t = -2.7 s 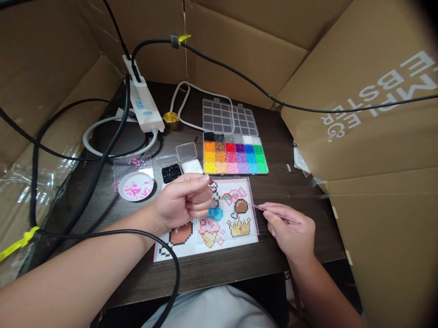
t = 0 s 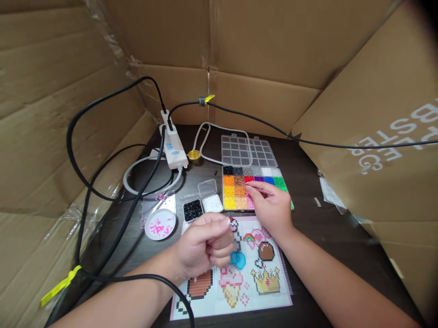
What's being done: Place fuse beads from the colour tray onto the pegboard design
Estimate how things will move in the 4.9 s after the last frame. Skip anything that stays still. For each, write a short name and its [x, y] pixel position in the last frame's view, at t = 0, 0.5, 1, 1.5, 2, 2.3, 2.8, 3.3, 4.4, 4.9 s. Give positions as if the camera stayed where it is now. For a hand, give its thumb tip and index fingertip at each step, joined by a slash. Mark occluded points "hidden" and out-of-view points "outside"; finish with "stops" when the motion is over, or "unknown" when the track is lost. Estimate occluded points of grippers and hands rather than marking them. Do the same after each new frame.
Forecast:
pink tweezers: [256, 187] [255, 187] [272, 189] [285, 189] [258, 186] [254, 185] [258, 184] [257, 183] hidden [276, 186]
right hand: [247, 186]/[245, 184] [247, 186]/[244, 185] [261, 186]/[259, 183] [272, 186]/[270, 184] [249, 185]/[246, 184] stops

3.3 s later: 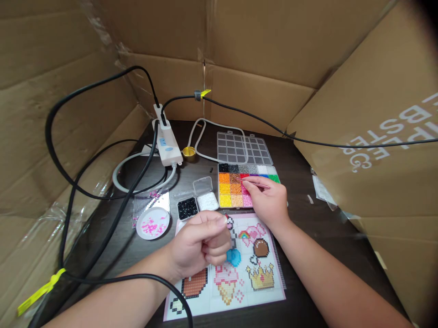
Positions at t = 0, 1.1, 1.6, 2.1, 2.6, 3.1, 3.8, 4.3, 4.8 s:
pink tweezers: [253, 181] hidden [272, 184] [309, 252] stops

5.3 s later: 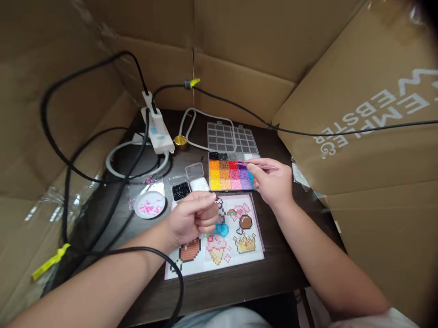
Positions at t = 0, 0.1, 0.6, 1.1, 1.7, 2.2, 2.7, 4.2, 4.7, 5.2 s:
pink tweezers: [256, 165] [244, 163] [237, 169] [236, 169] [282, 193] [279, 223] [279, 225] [295, 214] [310, 220] [314, 228]
left hand: [218, 197]/[198, 213] [216, 197]/[196, 213] [214, 196]/[195, 212] [214, 196]/[196, 212] [218, 196]/[197, 211] [222, 197]/[198, 211] [224, 198]/[199, 211] [192, 170]/[191, 209] [173, 169]/[187, 207] [169, 171]/[186, 207]
right hand: [247, 165]/[246, 163] [237, 161]/[236, 161] [230, 167]/[228, 167] [229, 167]/[227, 168] [270, 191]/[268, 188] [270, 221]/[266, 218] [268, 221]/[264, 220] [303, 212]/[303, 215] [323, 219]/[319, 217] [329, 229]/[324, 223]

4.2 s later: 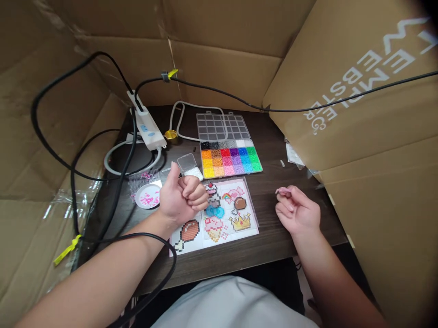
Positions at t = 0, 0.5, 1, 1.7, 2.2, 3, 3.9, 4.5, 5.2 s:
pink tweezers: [283, 192] [296, 196] [299, 202] [292, 189] [283, 174] hidden [277, 148] [273, 146] [263, 150]
left hand: [178, 161]/[181, 197] [162, 163]/[178, 195] [158, 165]/[178, 196] [164, 163]/[179, 198] [168, 162]/[180, 197] [170, 162]/[182, 197] [173, 162]/[181, 195] [201, 182]/[182, 191] [211, 183]/[186, 190]
right hand: [291, 190]/[291, 192] [306, 194]/[305, 193] [311, 201]/[309, 197] [291, 179]/[294, 178] [300, 149]/[281, 178] [280, 151]/[276, 171] [294, 132]/[279, 143] [280, 138]/[275, 142] [270, 140]/[265, 145]

